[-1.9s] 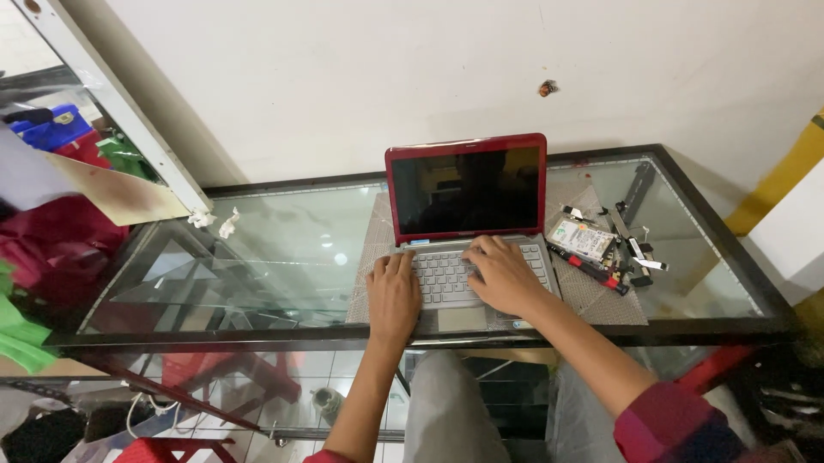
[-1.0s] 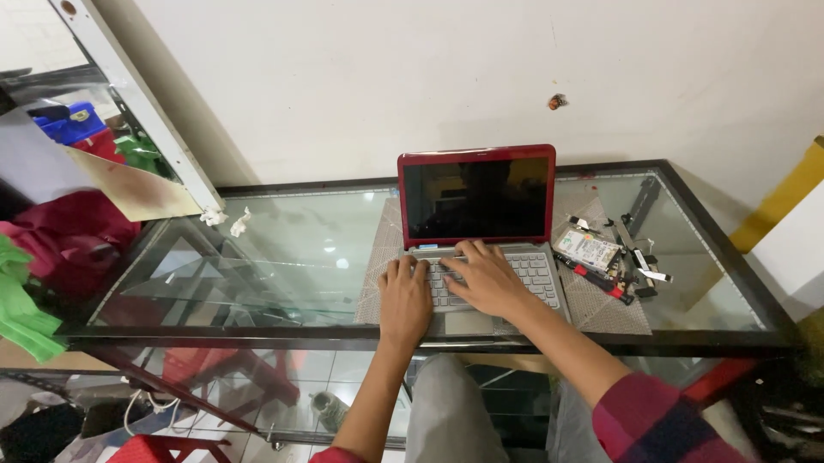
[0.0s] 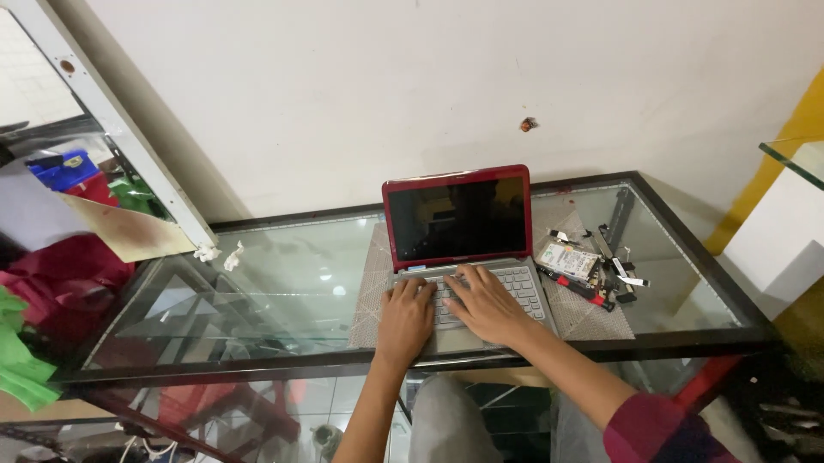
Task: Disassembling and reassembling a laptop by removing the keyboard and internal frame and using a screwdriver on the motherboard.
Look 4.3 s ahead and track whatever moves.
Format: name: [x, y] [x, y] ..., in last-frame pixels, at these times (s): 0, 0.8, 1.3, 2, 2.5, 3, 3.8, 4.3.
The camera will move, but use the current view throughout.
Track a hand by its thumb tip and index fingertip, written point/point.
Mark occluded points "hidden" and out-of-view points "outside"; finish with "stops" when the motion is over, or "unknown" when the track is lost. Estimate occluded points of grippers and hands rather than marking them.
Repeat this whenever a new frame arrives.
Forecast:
left hand: [428, 300]/[435, 288] [456, 295]/[456, 280] [460, 292]/[461, 281] [446, 303]/[436, 284] [436, 305]/[423, 290] stops
right hand: [448, 301]/[449, 284] [487, 298]/[485, 280] [487, 298]/[484, 279] [489, 289]/[491, 270] [531, 279]/[521, 266] [532, 281]/[525, 269] [533, 282]/[525, 273] [533, 289]/[522, 278]

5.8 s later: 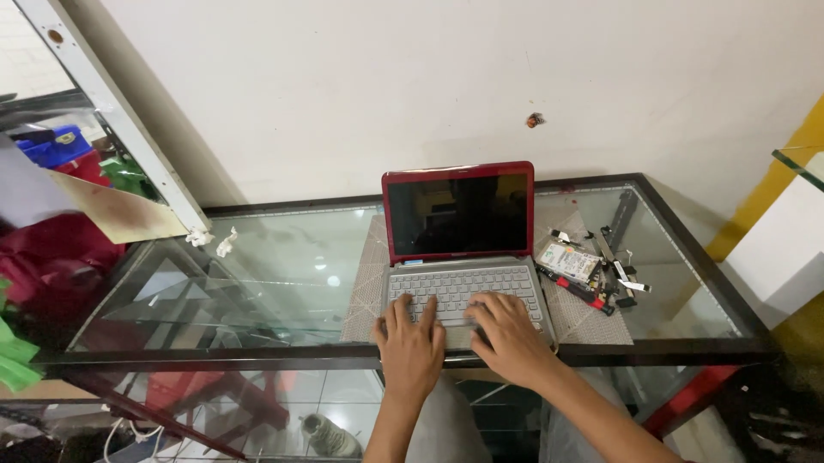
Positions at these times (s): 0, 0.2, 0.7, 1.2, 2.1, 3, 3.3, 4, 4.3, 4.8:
left hand: [436, 323]/[431, 298] [437, 323]/[430, 300] [399, 343]/[394, 323] [404, 340]/[404, 315] [424, 333]/[419, 317] [423, 327]/[420, 318] [421, 328]/[419, 315] [434, 315]/[425, 295] [437, 316]/[426, 299] [431, 314]/[427, 303]
right hand: [471, 333]/[467, 320] [470, 335]/[464, 315] [466, 335]/[459, 298] [463, 335]/[459, 324] [451, 335]/[443, 318] [504, 331]/[507, 314] [512, 330]/[513, 318] [512, 336]/[514, 317] [512, 335]/[513, 316] [498, 322]/[495, 291]

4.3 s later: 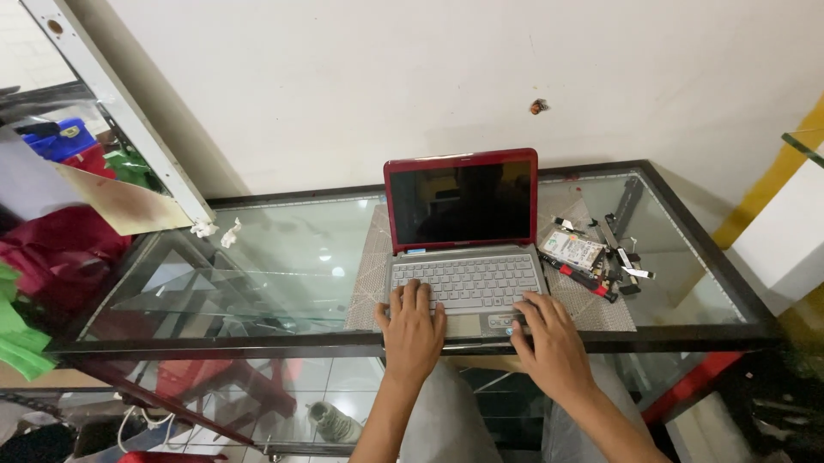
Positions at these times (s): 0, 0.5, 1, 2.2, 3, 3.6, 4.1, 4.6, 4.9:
left hand: [440, 305]/[429, 288] [433, 304]/[430, 293] [434, 299]/[433, 287] [428, 300]/[425, 295] [421, 307]/[426, 291] [421, 308]/[426, 289] stops
right hand: [515, 324]/[516, 306] [500, 311]/[497, 280] [478, 297]/[477, 283] [518, 324]/[520, 310] [519, 323]/[517, 304] [518, 322]/[517, 308] [481, 310]/[478, 297] [478, 310]/[479, 302] [460, 312]/[447, 289]

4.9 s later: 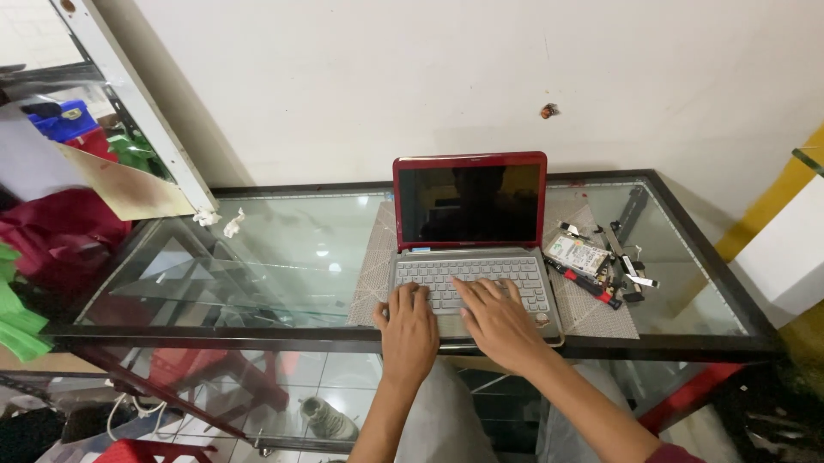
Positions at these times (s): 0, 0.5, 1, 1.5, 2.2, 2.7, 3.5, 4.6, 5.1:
left hand: [425, 311]/[428, 293] [436, 306]/[435, 288] [461, 310]/[441, 287] [433, 285]/[422, 271] [435, 288]/[429, 275] [444, 297]/[449, 283] [442, 301]/[440, 286] [447, 307]/[448, 289] [440, 308]/[446, 296]
right hand: [465, 311]/[453, 288] [459, 312]/[460, 293] [467, 303]/[467, 293] [462, 302]/[460, 289] [465, 300]/[466, 282] [466, 302]/[474, 283] [480, 295]/[480, 286] [470, 303]/[462, 287] [472, 305]/[462, 300]

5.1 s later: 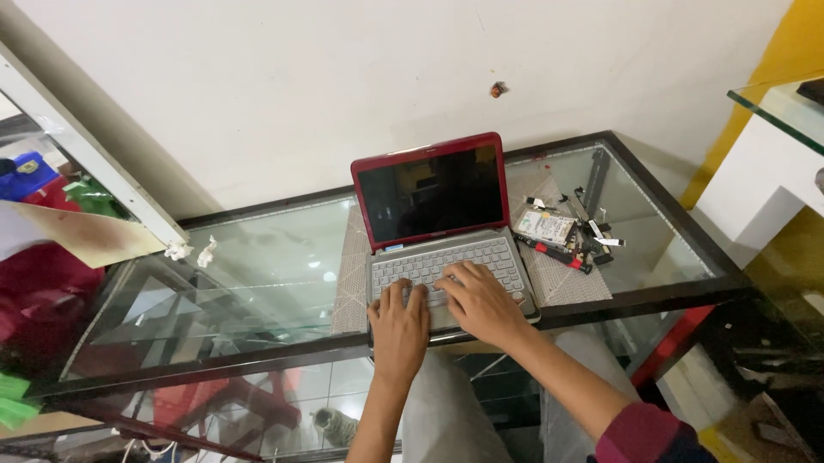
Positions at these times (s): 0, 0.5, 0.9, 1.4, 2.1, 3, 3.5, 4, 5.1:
silver laptop keyboard and palm-rest panel: [449, 282] [449, 282] [449, 282] [452, 283] [434, 242] [436, 245] [421, 255] [418, 250] [432, 221]
left hand: [420, 304]/[425, 290] [412, 319]/[419, 308] [425, 330]/[419, 308] [383, 317]/[358, 304] [397, 310]/[393, 293] [372, 271]/[368, 247] [349, 276]/[349, 261] [351, 268]/[339, 258] [392, 242]/[379, 215]
right hand: [451, 296]/[440, 292] [454, 300]/[440, 296] [447, 305]/[438, 298] [431, 355]/[418, 307] [473, 294]/[441, 262] [478, 294]/[476, 297] [501, 268]/[493, 258] [446, 285]/[439, 247] [450, 265]/[454, 247]

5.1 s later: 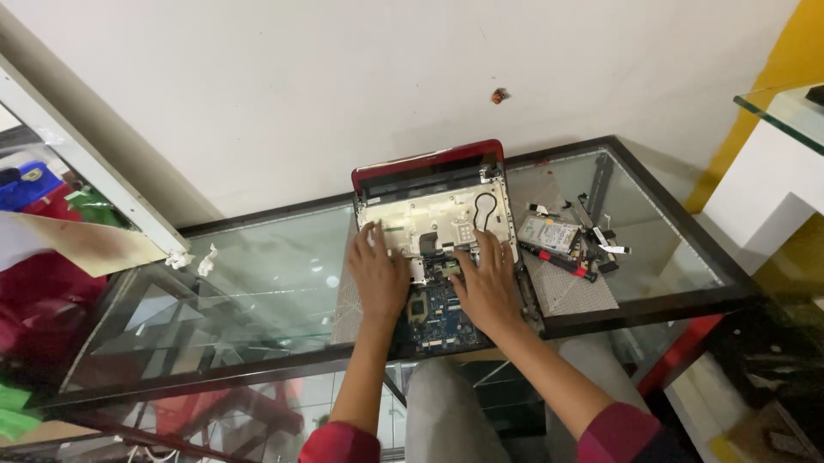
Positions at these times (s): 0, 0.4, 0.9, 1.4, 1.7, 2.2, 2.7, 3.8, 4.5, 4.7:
left hand: [394, 250]/[381, 223] [411, 267]/[412, 247] [401, 266]/[406, 251] [423, 270]/[417, 235] [423, 272]/[419, 229] [436, 277]/[439, 258] [442, 278]/[440, 254] [400, 264]/[375, 244] [381, 263]/[360, 246] [383, 262]/[368, 248]
right hand: [453, 274]/[457, 255] [453, 274]/[463, 237] [453, 273]/[469, 236] [454, 274]/[467, 238] [456, 275]/[466, 240] [461, 275]/[454, 260] [461, 273]/[462, 260] [474, 268]/[470, 267] [482, 267]/[478, 263] [482, 268]/[478, 266]

